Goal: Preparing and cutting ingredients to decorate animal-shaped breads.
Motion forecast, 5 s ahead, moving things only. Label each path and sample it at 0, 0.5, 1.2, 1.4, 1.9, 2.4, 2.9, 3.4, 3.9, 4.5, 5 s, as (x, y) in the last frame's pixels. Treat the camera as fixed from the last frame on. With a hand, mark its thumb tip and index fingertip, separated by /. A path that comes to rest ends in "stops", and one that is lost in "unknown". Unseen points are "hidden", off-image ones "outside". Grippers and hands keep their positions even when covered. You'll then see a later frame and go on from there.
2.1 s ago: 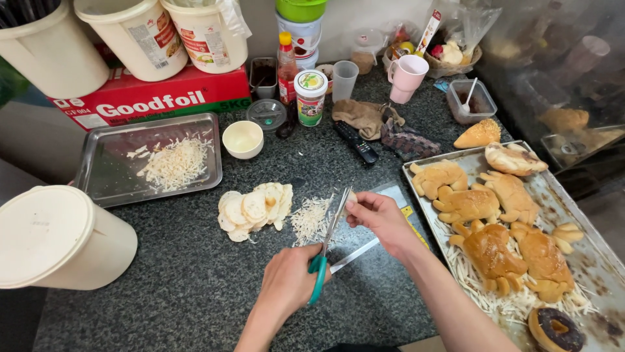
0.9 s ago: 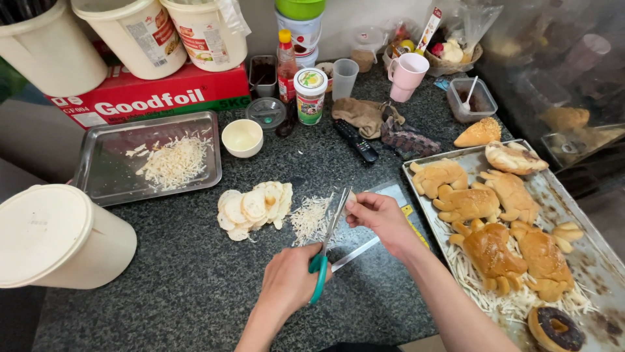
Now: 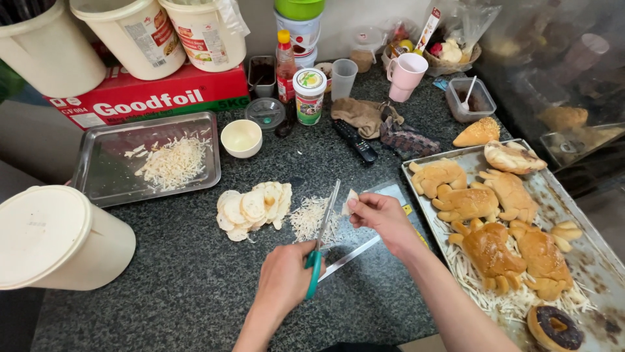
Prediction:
left hand: (320, 265)/(320, 256) (326, 270)/(320, 273) (325, 272)/(324, 269) (326, 272)/(329, 262) (320, 266)/(317, 261) (326, 273)/(321, 274) (326, 274)/(329, 261) (324, 269)/(319, 268) stops

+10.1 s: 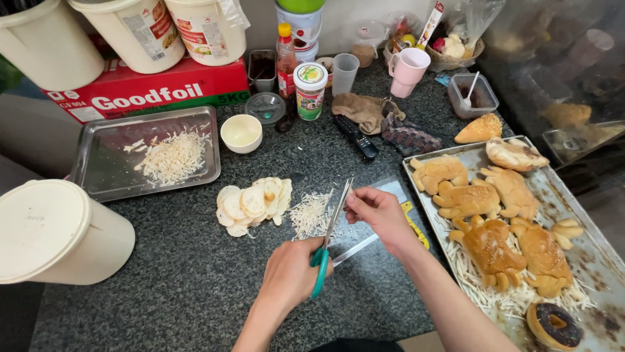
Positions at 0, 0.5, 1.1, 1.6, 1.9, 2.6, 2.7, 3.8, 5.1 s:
left hand: (326, 267)/(327, 263) (323, 259)/(326, 246) (326, 267)/(325, 265) (328, 266)/(331, 259) (323, 261)/(321, 251) (329, 269)/(329, 264) (329, 268)/(329, 261) (326, 268)/(326, 262) (326, 269)/(326, 265)

